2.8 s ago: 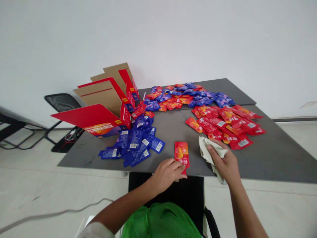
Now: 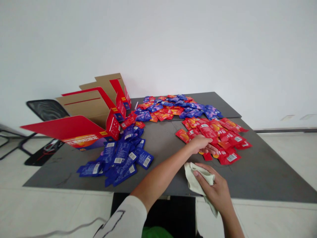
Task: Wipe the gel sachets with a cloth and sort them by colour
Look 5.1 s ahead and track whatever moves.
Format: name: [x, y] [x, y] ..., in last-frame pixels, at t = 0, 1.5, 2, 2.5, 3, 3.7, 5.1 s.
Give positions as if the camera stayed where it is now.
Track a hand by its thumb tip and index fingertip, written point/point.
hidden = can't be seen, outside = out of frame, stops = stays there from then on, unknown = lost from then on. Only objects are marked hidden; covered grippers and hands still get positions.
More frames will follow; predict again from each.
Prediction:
white cloth: [198, 181] [199, 178] [202, 176] [203, 173] [196, 164] [168, 143] [167, 143]
red gel sachet: hidden hidden [177, 151] [170, 166] stops
left hand: [214, 136]/[214, 141] [164, 113]/[162, 112] [172, 148]/[172, 152] [170, 174]/[167, 160] [173, 197]/[178, 187] [172, 195]/[177, 188] [173, 194]/[177, 188]
right hand: [196, 173]/[195, 166] [196, 172]/[197, 166] [198, 168]/[203, 162] [200, 165]/[206, 160] [192, 157]/[196, 150] [169, 144]/[166, 137] [168, 144]/[165, 138]

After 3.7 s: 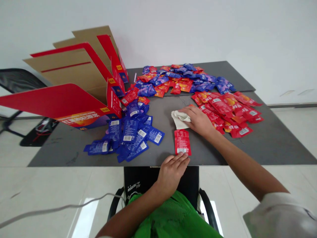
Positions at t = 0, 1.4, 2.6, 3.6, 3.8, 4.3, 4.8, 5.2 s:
white cloth: [180, 119] [177, 119] [213, 147] [183, 124] [185, 128] [184, 121] [182, 127] [210, 129]
red gel sachet: [182, 141] [182, 141] [186, 128] [183, 141] stops
left hand: [185, 165]/[189, 160] [186, 164]/[189, 160] [190, 134]/[191, 134] [180, 168]/[186, 164] [181, 168]/[187, 164] [181, 167]/[187, 165] [182, 167]/[187, 164] [190, 156]/[184, 141]
right hand: [182, 120]/[177, 112] [178, 120]/[175, 114] [211, 142]/[213, 136] [185, 125]/[181, 118] [187, 131]/[182, 120] [187, 121]/[182, 113] [186, 129]/[180, 122] [209, 128]/[211, 120]

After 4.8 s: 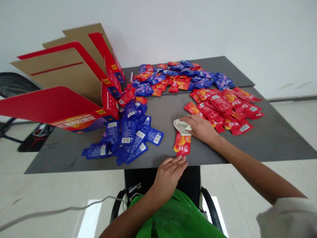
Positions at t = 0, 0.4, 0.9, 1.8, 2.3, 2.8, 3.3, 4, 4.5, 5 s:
white cloth: [182, 126] [210, 128] [214, 134] [206, 146] [209, 146] [208, 145] [206, 143] [206, 144] [207, 143] [213, 137]
red gel sachet: [183, 142] [184, 141] [185, 137] [205, 121] [232, 101] [225, 106] hidden hidden hidden hidden
red gel sachet: hidden hidden hidden hidden hidden hidden hidden hidden [187, 77] [183, 141]
left hand: [183, 167]/[188, 165] [191, 156]/[185, 141] [188, 148]/[183, 146] [203, 118]/[201, 134] [229, 99]/[232, 106] [225, 104]/[226, 114] [193, 87]/[191, 92] [188, 87]/[186, 82] [188, 75]/[184, 78] [187, 135]/[183, 135]
right hand: [186, 129]/[180, 121] [209, 127]/[211, 118] [212, 129]/[213, 122] [205, 140]/[202, 134] [205, 139]/[202, 133] [205, 139]/[202, 132] [205, 139]/[201, 133] [205, 139]/[201, 133] [206, 138]/[202, 132] [212, 131]/[211, 127]

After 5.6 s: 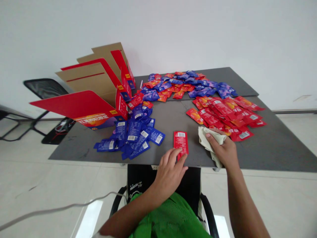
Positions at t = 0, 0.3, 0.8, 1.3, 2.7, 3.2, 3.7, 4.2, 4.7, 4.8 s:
white cloth: [209, 141] [189, 142] [180, 124] [179, 134] [178, 128] [179, 147] [204, 136] [209, 147] [212, 146] [213, 146]
red gel sachet: [181, 144] [179, 144] [180, 144] [181, 145] [181, 144] [181, 142] [180, 144] [181, 149] [188, 147] [187, 151]
left hand: [185, 166]/[186, 155] [186, 174]/[189, 165] [183, 169]/[188, 164] [184, 169]/[188, 164] [183, 167]/[189, 164] [184, 168]/[189, 165] [185, 146]/[186, 140] [186, 145]/[182, 134] [185, 151]/[190, 152] [180, 158]/[189, 158]
right hand: [207, 134]/[209, 130] [190, 143]/[187, 134] [182, 125]/[178, 119] [180, 136]/[175, 129] [180, 129]/[176, 122] [183, 147]/[174, 140] [203, 135]/[204, 125] [208, 144]/[211, 138] [210, 143]/[213, 138] [211, 143]/[214, 137]

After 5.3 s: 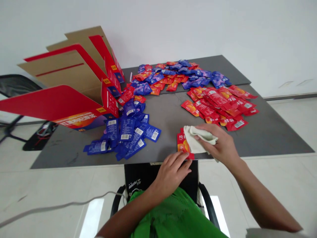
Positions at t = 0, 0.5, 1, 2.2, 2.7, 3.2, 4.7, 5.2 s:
white cloth: [197, 139] [184, 121] [181, 132] [183, 157] [196, 122] [216, 142] [214, 142] [214, 141]
red gel sachet: [184, 145] [185, 145] [186, 146] [184, 140] [185, 145] [187, 144] [225, 92] [225, 95]
left hand: [190, 170]/[192, 161] [184, 166]/[187, 164] [183, 166]/[188, 160] [184, 166]/[185, 167] [190, 157]/[188, 153] [190, 144]/[181, 134] [228, 92]/[229, 97] [224, 93]/[221, 102]
right hand: [198, 140]/[196, 129] [187, 122]/[182, 114] [183, 134]/[177, 126] [190, 158]/[179, 150] [195, 120]/[194, 110] [214, 138]/[216, 131] [214, 139]/[215, 132] [214, 140]/[214, 132]

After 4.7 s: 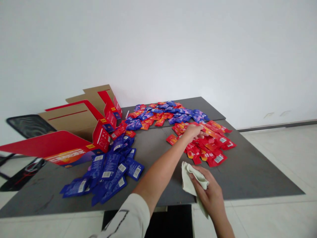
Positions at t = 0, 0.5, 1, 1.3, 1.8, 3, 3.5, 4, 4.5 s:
white cloth: [192, 180] [192, 179] [193, 180] [192, 179] [193, 179] [196, 178] [196, 177] [194, 178] [156, 181]
blue gel sachet: hidden hidden hidden hidden [184, 117] [165, 171] [161, 176] [159, 175] [163, 166]
left hand: [203, 128]/[205, 132] [201, 129]/[199, 137] [174, 118]/[173, 119] [173, 121]/[172, 119] [184, 119]/[180, 118] [160, 164]/[157, 174] [153, 173]/[154, 167] [161, 198]/[162, 185] [159, 208]/[165, 198]
right hand: [192, 177]/[192, 168] [193, 177]/[192, 168] [192, 177]/[192, 168] [192, 178]/[193, 168] [192, 176]/[193, 169] [192, 173]/[197, 166] [192, 171]/[199, 164] [190, 170]/[195, 163] [161, 181]/[153, 173]

